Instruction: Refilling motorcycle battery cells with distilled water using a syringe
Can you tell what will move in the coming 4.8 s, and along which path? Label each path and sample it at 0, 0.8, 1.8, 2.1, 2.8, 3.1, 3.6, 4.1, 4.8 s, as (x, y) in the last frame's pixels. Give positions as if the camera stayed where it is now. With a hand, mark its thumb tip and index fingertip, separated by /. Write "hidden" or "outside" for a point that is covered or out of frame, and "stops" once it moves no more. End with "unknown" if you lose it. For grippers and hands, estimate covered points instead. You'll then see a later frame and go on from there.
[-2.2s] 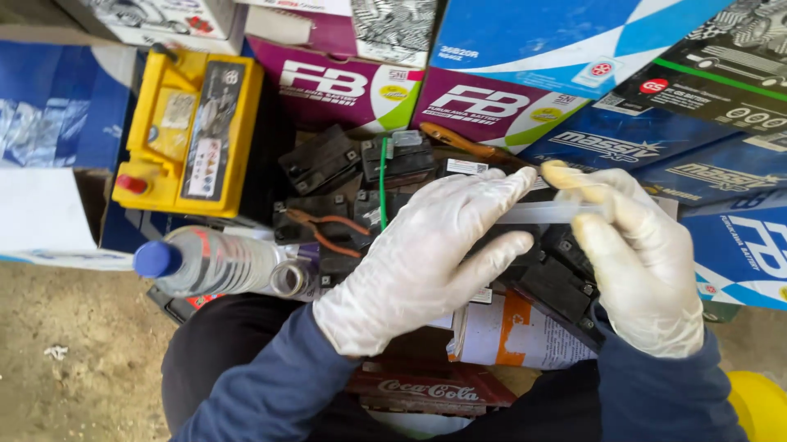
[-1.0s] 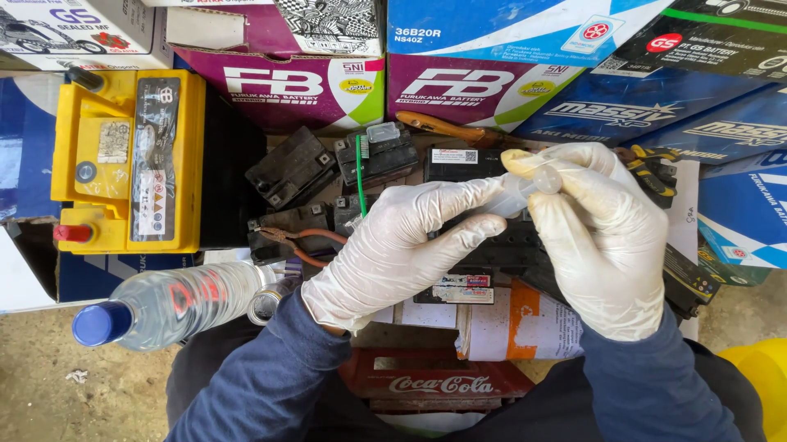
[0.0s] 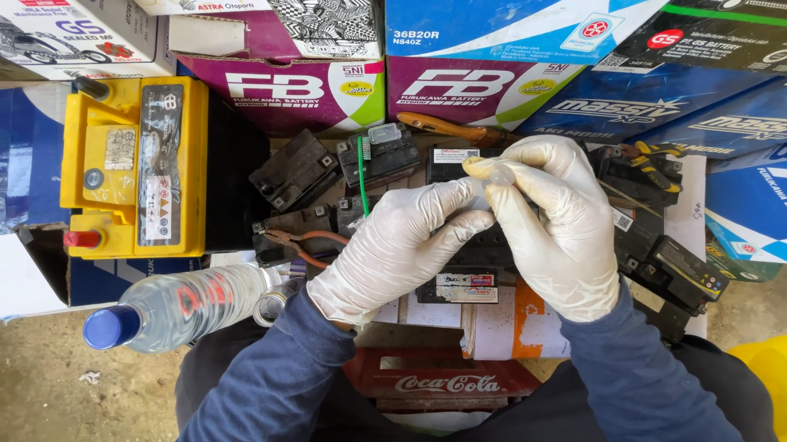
clear plastic syringe: (484, 193) (484, 175) (469, 185) (470, 178) (504, 205) (508, 219) (497, 234) (502, 207) (512, 192)
left hand: (488, 220)/(496, 197) (490, 209)/(500, 179) (467, 155)/(457, 216) (463, 152)/(457, 221) (497, 187)/(482, 234) (500, 206)/(504, 239) (492, 222)/(491, 256) (486, 199)/(512, 220) (480, 191)/(523, 214)
right hand: (497, 175)/(477, 157) (499, 136)/(487, 121) (481, 138)/(472, 130) (483, 124)/(470, 120) (529, 187)/(527, 175) (529, 205)/(532, 196) (519, 222)/(518, 211) (530, 177)/(530, 171) (548, 142)/(545, 138)

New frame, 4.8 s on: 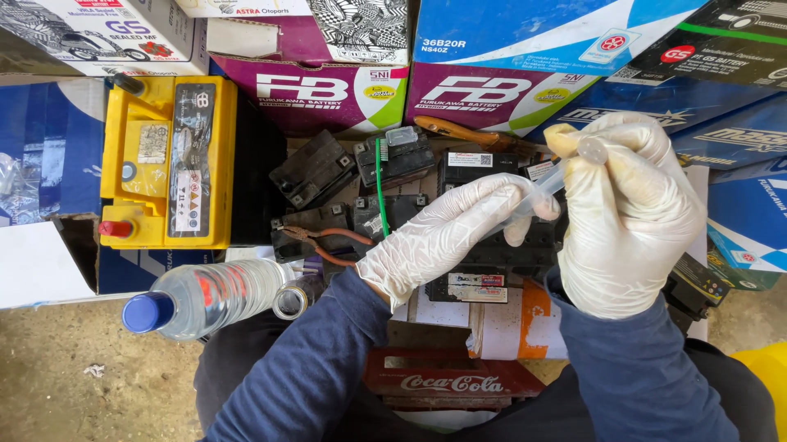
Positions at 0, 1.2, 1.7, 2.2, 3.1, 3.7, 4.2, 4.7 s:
clear plastic syringe: (541, 193) (575, 332) (422, 340) (352, 361) (349, 336) (326, 338) (425, 270) (472, 182)
left hand: (513, 191)/(551, 214) (542, 340)/(559, 313) (384, 368)/(399, 352) (362, 374)/(366, 343) (339, 380)/(342, 337) (329, 377)/(331, 336) (426, 286)/(440, 219) (471, 163)/(506, 127)
right hand: (576, 147)/(574, 143) (630, 371)/(555, 214) (484, 353)/(441, 295) (432, 391)/(355, 312) (410, 333)/(389, 288) (382, 331)/(369, 293) (541, 253)/(511, 209) (572, 189)/(552, 147)

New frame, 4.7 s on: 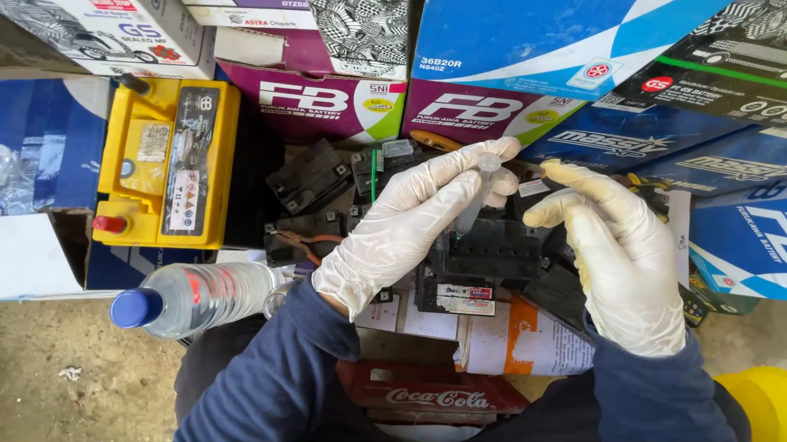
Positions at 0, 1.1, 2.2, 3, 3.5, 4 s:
clear plastic syringe: (476, 196) (478, 237) (503, 245) (488, 253) (503, 234) (504, 217)
left hand: (477, 178)/(510, 146) (488, 238)/(501, 147) (515, 250)/(547, 179) (506, 260)/(536, 189) (516, 229)/(549, 179) (516, 192)/(551, 156)
right hand: (571, 208)/(552, 167) (480, 235)/(469, 205) (515, 248)/(511, 225) (501, 257)/(501, 238) (528, 218)/(518, 212) (530, 189)/(517, 174)

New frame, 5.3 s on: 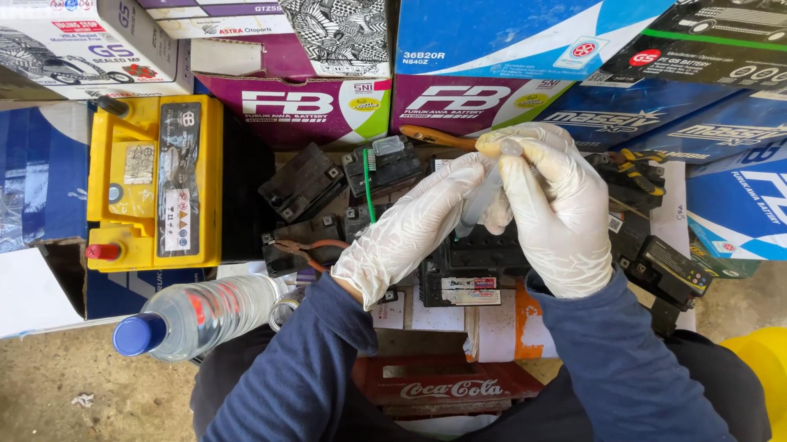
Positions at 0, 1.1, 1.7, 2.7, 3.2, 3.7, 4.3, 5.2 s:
clear plastic syringe: (484, 194) (511, 181) (514, 179) (421, 375) (405, 358) (348, 403) (344, 375) (413, 318)
left hand: (475, 176)/(498, 155) (496, 185)/(531, 193) (495, 191)/(530, 191) (402, 402)/(406, 382) (349, 410)/(356, 372) (341, 412)/(348, 373) (342, 410)/(354, 380) (429, 319)/(416, 260)
right hand: (512, 155)/(493, 146) (554, 109)/(526, 110) (560, 108)/(534, 99) (424, 306)/(411, 321) (454, 396)/(428, 417) unknown

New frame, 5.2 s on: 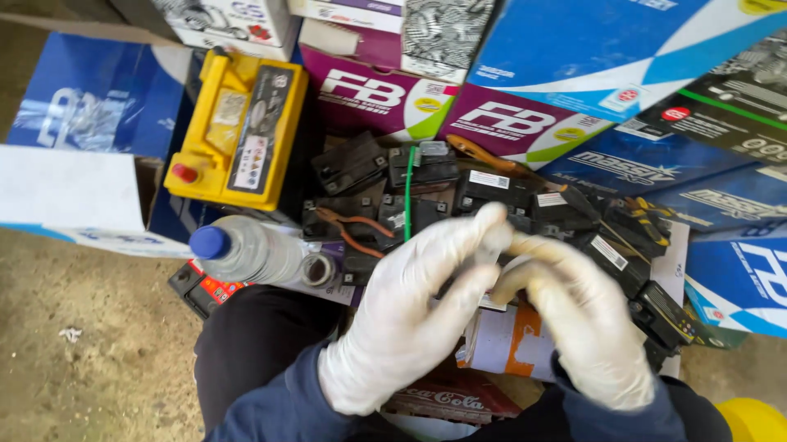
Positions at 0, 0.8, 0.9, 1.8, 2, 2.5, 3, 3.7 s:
clear plastic syringe: (477, 260) (536, 164) (536, 162) (549, 169) (568, 183) (557, 192) (555, 191) (543, 195)
left hand: (487, 267)/(494, 210) (539, 161)/(552, 122) (539, 160)/(551, 123) (554, 179)/(564, 141) (570, 201)/(580, 143) (564, 200)/(573, 149) (565, 178)/(575, 145) (553, 170)/(571, 148)
right hand: (528, 277)/(512, 245) (591, 192)/(588, 157) (591, 192)/(589, 157) (589, 186)/(588, 154) (585, 185)/(589, 147) (568, 189)/(565, 163) (567, 184)/(556, 159) (556, 175)/(548, 164)

